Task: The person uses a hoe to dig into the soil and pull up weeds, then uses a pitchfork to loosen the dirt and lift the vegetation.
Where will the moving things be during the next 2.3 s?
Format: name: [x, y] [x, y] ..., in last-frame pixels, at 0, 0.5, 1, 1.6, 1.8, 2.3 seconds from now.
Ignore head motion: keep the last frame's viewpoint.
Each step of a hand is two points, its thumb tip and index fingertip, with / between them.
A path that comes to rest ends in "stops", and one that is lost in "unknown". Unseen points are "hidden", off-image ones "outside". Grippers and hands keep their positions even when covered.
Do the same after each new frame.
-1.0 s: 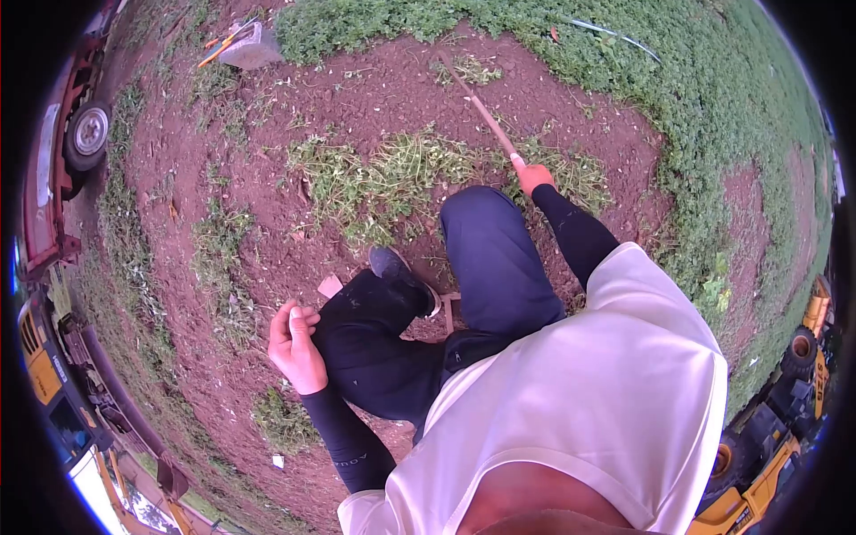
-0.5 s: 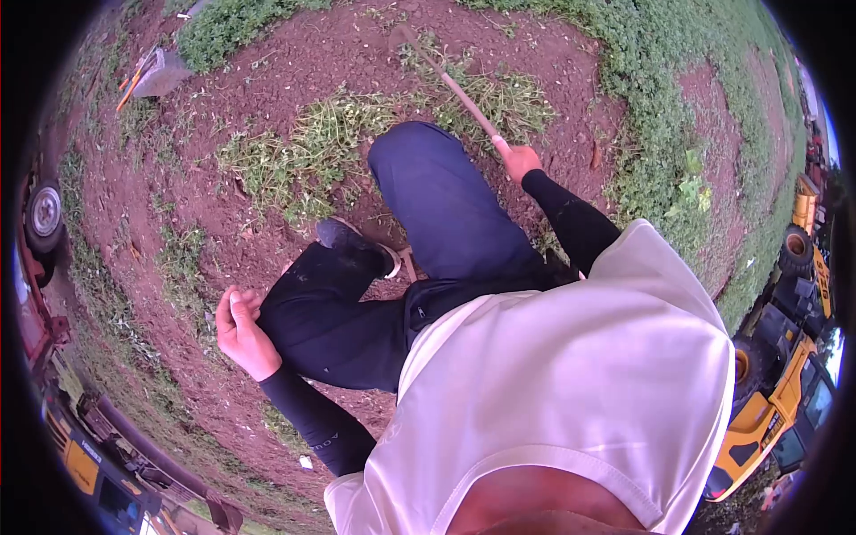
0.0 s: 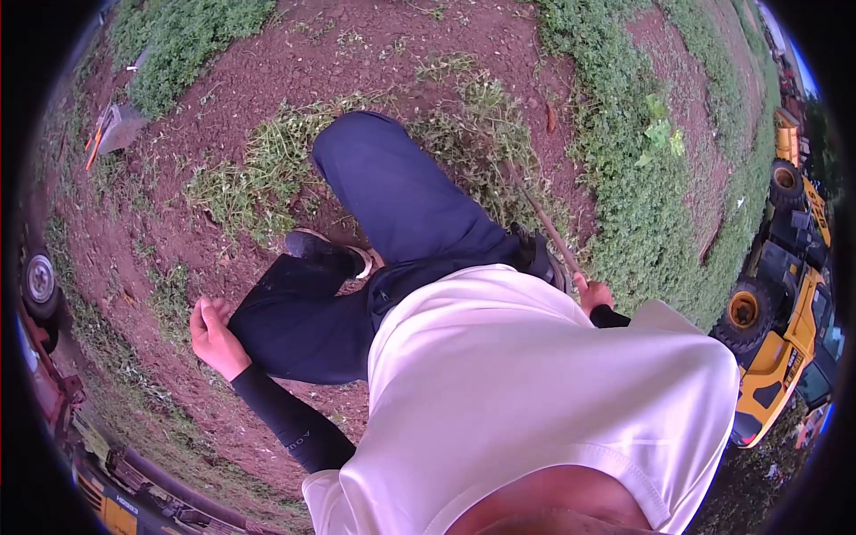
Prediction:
wooden-handled hoe: [544, 221] [503, 99] [548, 226] [519, 201] [572, 261] [511, 174]
left hand: [202, 302]/[205, 296] [204, 303]/[205, 297] [206, 301]/[206, 297] [208, 310]/[208, 304] [209, 312]/[209, 305] [207, 323]/[208, 317]
right hand: [574, 271]/[585, 290] [519, 132]/[527, 154] [574, 283]/[579, 299] [568, 254]/[581, 265] [603, 301]/[613, 316] [556, 208]/[576, 217]

